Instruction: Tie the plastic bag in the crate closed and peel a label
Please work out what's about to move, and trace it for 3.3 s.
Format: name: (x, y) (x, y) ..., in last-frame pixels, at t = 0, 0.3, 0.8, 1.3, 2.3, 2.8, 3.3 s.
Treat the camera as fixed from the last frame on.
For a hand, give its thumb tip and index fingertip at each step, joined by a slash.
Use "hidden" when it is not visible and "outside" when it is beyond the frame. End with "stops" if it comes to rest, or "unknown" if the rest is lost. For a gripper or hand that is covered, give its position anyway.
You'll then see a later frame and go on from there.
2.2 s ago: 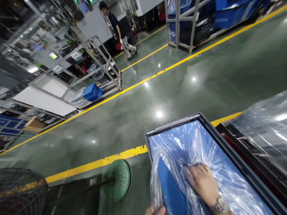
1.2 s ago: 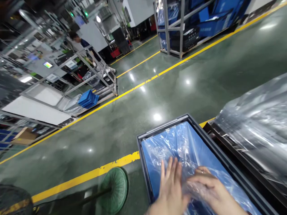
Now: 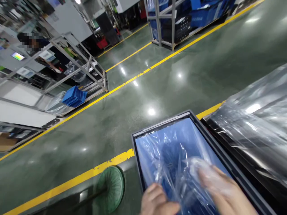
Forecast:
clear plastic bag: (179, 176) (179, 165) (180, 175) (174, 167) (181, 172) (182, 175) (176, 173)
left hand: outside/(175, 210) (193, 194)/(193, 174) (181, 177)/(174, 182) unknown
right hand: (204, 170)/(204, 186) (180, 176)/(180, 182) (183, 180)/(178, 177) (183, 172)/(174, 172) (181, 179)/(177, 189) (196, 205)/(191, 211) (166, 178)/(160, 177)

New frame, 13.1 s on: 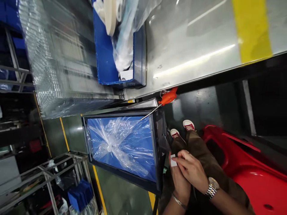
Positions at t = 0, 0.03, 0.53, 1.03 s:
white printed label: (174, 160) (173, 160) (189, 149) (187, 162)
right hand: (180, 159)/(171, 159) (179, 159)/(171, 160) (191, 148)/(186, 148) (189, 156)/(187, 158)

